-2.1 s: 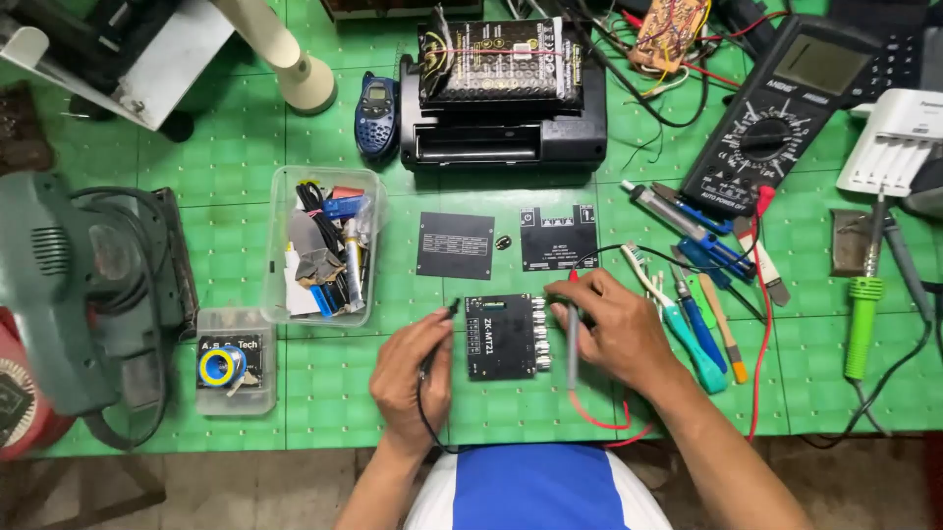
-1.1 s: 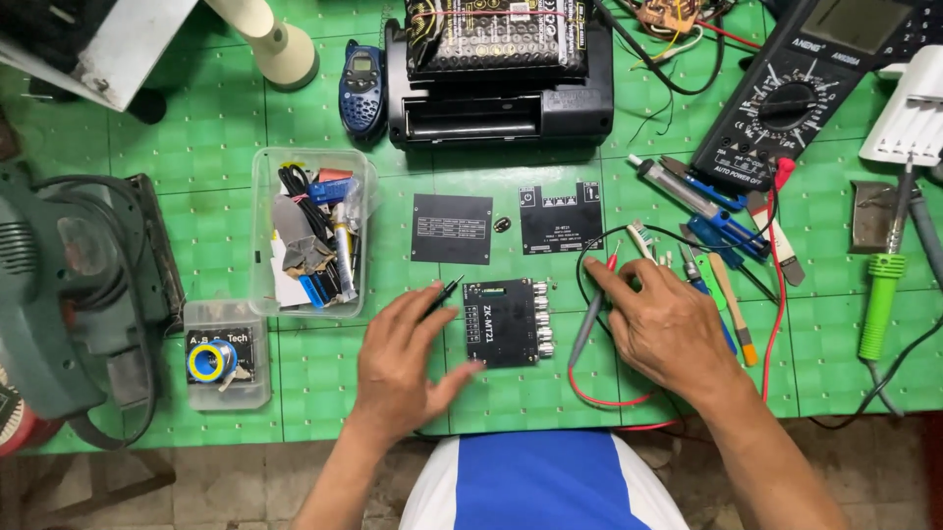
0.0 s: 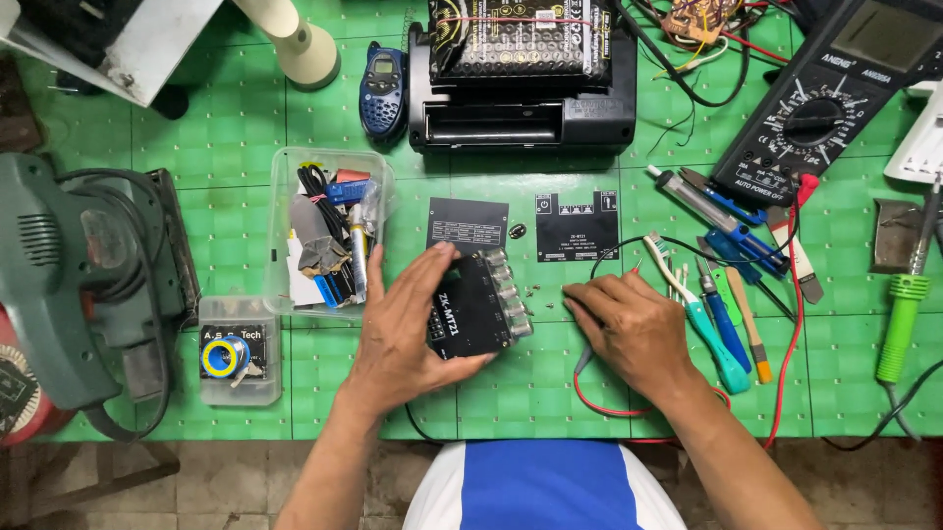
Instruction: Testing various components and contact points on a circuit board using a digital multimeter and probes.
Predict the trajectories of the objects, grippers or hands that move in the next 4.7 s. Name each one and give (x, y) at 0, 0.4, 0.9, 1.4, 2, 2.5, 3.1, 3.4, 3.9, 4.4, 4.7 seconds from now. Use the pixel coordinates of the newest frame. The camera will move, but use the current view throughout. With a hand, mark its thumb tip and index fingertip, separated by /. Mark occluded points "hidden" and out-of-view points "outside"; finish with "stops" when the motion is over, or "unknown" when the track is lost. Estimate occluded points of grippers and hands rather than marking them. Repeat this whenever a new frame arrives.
black amplifier circuit board with knobs: (476, 305) (442, 290) (448, 294) (449, 303) (477, 307) (481, 312) (489, 309) (494, 311) stops
bunch of small screws: (536, 297) (536, 297) (521, 289) (508, 295) hidden hidden hidden hidden hidden hidden hidden
left hand: (498, 356)/(452, 251) (473, 346)/(407, 246) (477, 352)/(415, 253) (482, 359)/(423, 259) (512, 344)/(463, 268) (419, 304)/(526, 288) (424, 296)/(543, 290) (419, 303)/(549, 298) (427, 301)/(548, 299) (432, 301)/(540, 293) (438, 297)/(542, 297)
right hand: (572, 297)/(568, 293) (535, 317)/(544, 280) (514, 288)/(541, 237) (505, 293)/(527, 239) (551, 277)/(547, 246) (561, 301)/(539, 264) (563, 281)/(544, 265) (557, 278)/(543, 275) (559, 282)/(546, 268) (558, 296)/(551, 275) (559, 299)/(554, 276)

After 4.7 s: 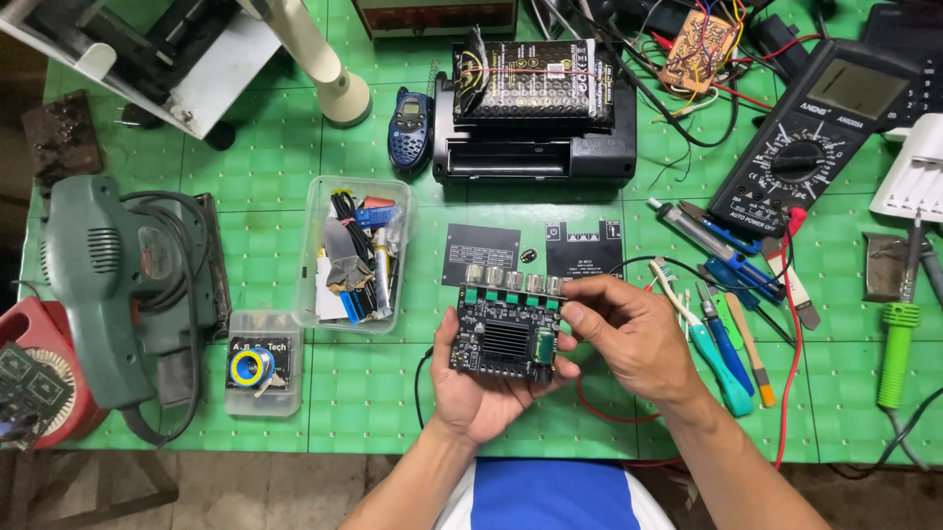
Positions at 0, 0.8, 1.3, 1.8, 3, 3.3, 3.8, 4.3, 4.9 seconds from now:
black amplifier circuit board with knobs: (507, 328) (521, 302) (524, 305) (519, 299) (510, 295) (510, 295) (511, 297) (507, 297) (516, 305)
left hand: (453, 311)/(550, 314) (418, 285)/(513, 285) (513, 286)/(528, 260) (508, 281)/(519, 244) (494, 295)/(469, 250) (494, 296)/(469, 250) (488, 289)/(470, 248) (490, 300)/(453, 247) (515, 327)/(472, 260)
right hand: (566, 314)/(561, 294) (581, 326)/(574, 315) (557, 355)/(550, 336) (555, 359)/(549, 335) (573, 330)/(563, 321) (571, 333)/(561, 322) (570, 333)/(562, 324) (569, 329)/(556, 322) (560, 340)/(557, 324)

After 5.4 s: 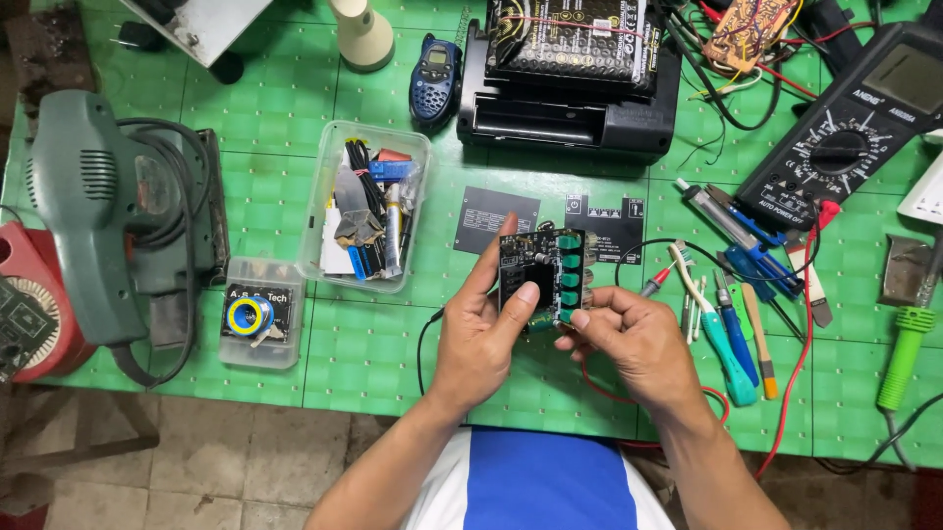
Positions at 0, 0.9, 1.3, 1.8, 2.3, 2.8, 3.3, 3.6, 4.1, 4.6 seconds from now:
black amplifier circuit board with knobs: (542, 275) (565, 274) (571, 276) (569, 278) (565, 270) (564, 264) (568, 265) (569, 268) (560, 267) (560, 270)
left hand: (528, 286)/(506, 218) (548, 219)/(572, 210) (559, 209)/(579, 222) (566, 244)/(583, 244) (555, 232)/(568, 222) (549, 227)/(558, 199) (551, 229)/(565, 200) (556, 232)/(569, 207) (552, 229)/(560, 205) (549, 235)/(557, 203)
right hand: (577, 317)/(574, 310) (552, 338)/(535, 350) (554, 343)/(534, 339) (539, 341)/(524, 322) (557, 327)/(536, 329) (555, 331)/(551, 337) (552, 331)/(545, 342) (547, 336)/(552, 339) (555, 330)/(529, 338) (549, 336)/(550, 343)

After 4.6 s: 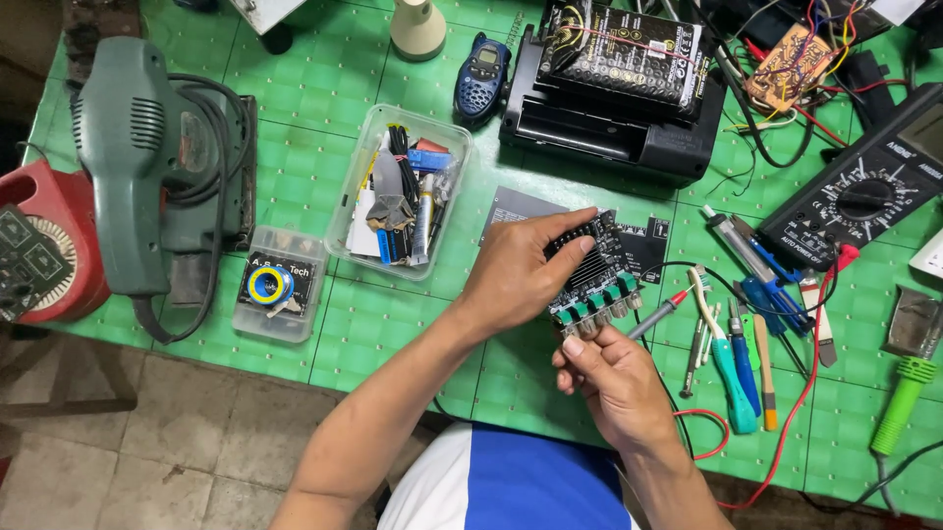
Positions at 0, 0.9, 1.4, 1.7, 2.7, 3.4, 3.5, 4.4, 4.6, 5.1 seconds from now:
black amplifier circuit board with knobs: (589, 277) (591, 270) (587, 272) (584, 272) (582, 273) (582, 273) (581, 274) (558, 281) (561, 281) (569, 338)
left hand: (589, 240)/(597, 211) (582, 246)/(590, 208) (575, 240)/(586, 209) (574, 241)/(585, 210) (574, 240)/(584, 212) (561, 255)/(566, 208) (556, 262)/(565, 214) (525, 268)/(523, 229) (525, 273)/(522, 235) (535, 377)/(565, 367)
right hand: (567, 342)/(566, 348) (578, 336)/(569, 344) (577, 340)/(570, 352) (594, 332)/(581, 348) (588, 330)/(576, 350) (582, 335)/(572, 345) (580, 334)/(574, 348) (600, 327)/(588, 341) (597, 329)/(587, 332) (600, 329)/(581, 309)

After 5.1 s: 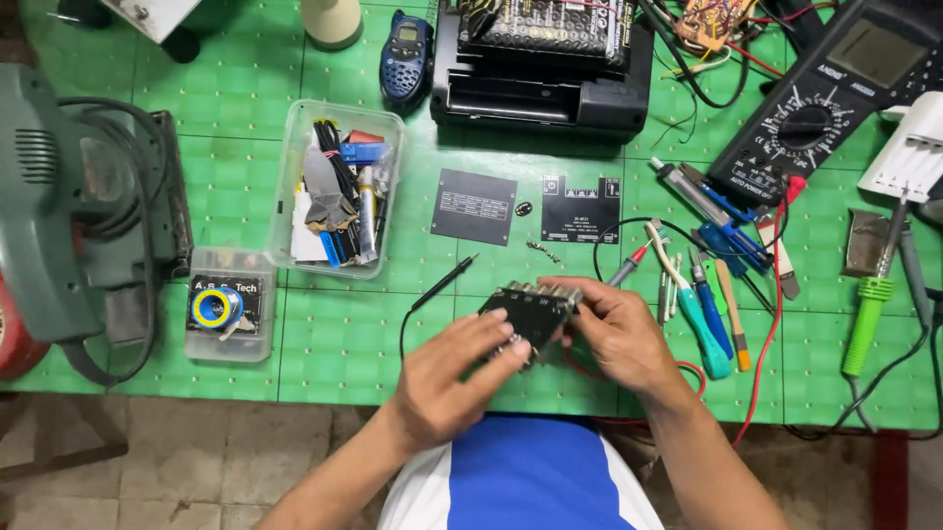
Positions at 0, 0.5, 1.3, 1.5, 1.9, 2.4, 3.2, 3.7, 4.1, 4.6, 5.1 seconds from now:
left hand: (494, 362)/(522, 348) (539, 369)/(544, 359) (517, 387)/(523, 355) (543, 374)/(505, 326) (563, 371)/(498, 289) (531, 365)/(505, 292) (525, 364)/(513, 286) (522, 365)/(512, 288) (516, 367)/(510, 288) stops
right hand: (561, 302)/(540, 285) (593, 302)/(573, 293) (614, 283)/(633, 266) (621, 279)/(634, 268) (592, 280)/(593, 279) (544, 287)/(569, 316) (548, 287)/(554, 311) (545, 294)/(547, 306) (721, 200)/(730, 191) (798, 135)/(837, 113) (804, 132)/(836, 128)

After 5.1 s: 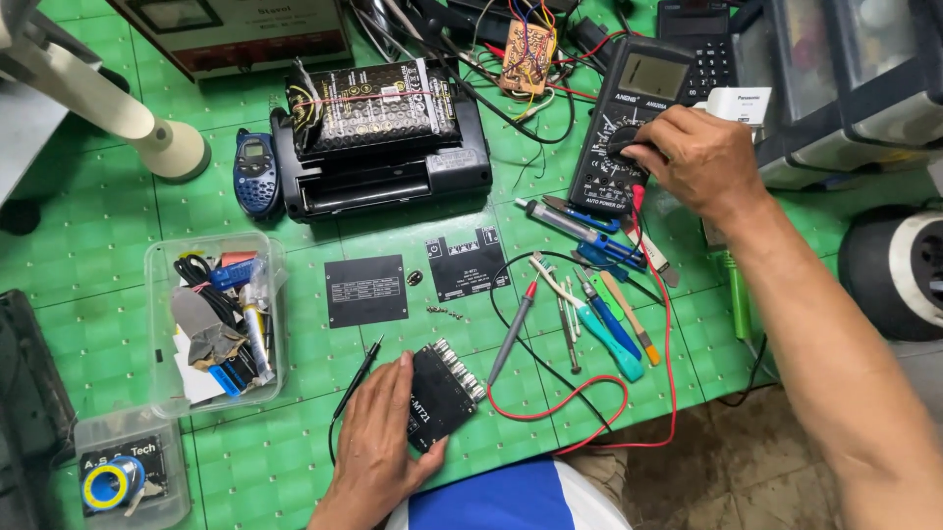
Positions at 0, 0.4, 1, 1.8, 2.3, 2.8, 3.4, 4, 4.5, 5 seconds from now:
red and grey multimeter probe: (513, 331) (513, 331) (513, 331) (460, 365) (528, 388) (489, 377) (473, 368) (446, 353) (458, 341) (479, 333)
black multimeter probe: (357, 378) (357, 378) (357, 378) (356, 369) (348, 393) (378, 445) (393, 422) (389, 416) stops
left hand: (444, 431)/(406, 360) (443, 431)/(405, 360) (443, 430)/(407, 360) (340, 393)/(342, 365) (341, 423)/(355, 411) (392, 429)/(387, 424) (403, 417)/(406, 406) (398, 406)/(403, 396) (404, 406)/(410, 397) (409, 410)/(412, 399)
right hand: (624, 147)/(645, 138) (622, 147)/(641, 140) (641, 140)/(630, 142) (526, 325)/(509, 324) (548, 338)/(558, 333) (508, 348)/(503, 330) (490, 342)/(482, 338) (456, 339)/(452, 343) (464, 335)/(462, 341) (458, 337)/(461, 347)

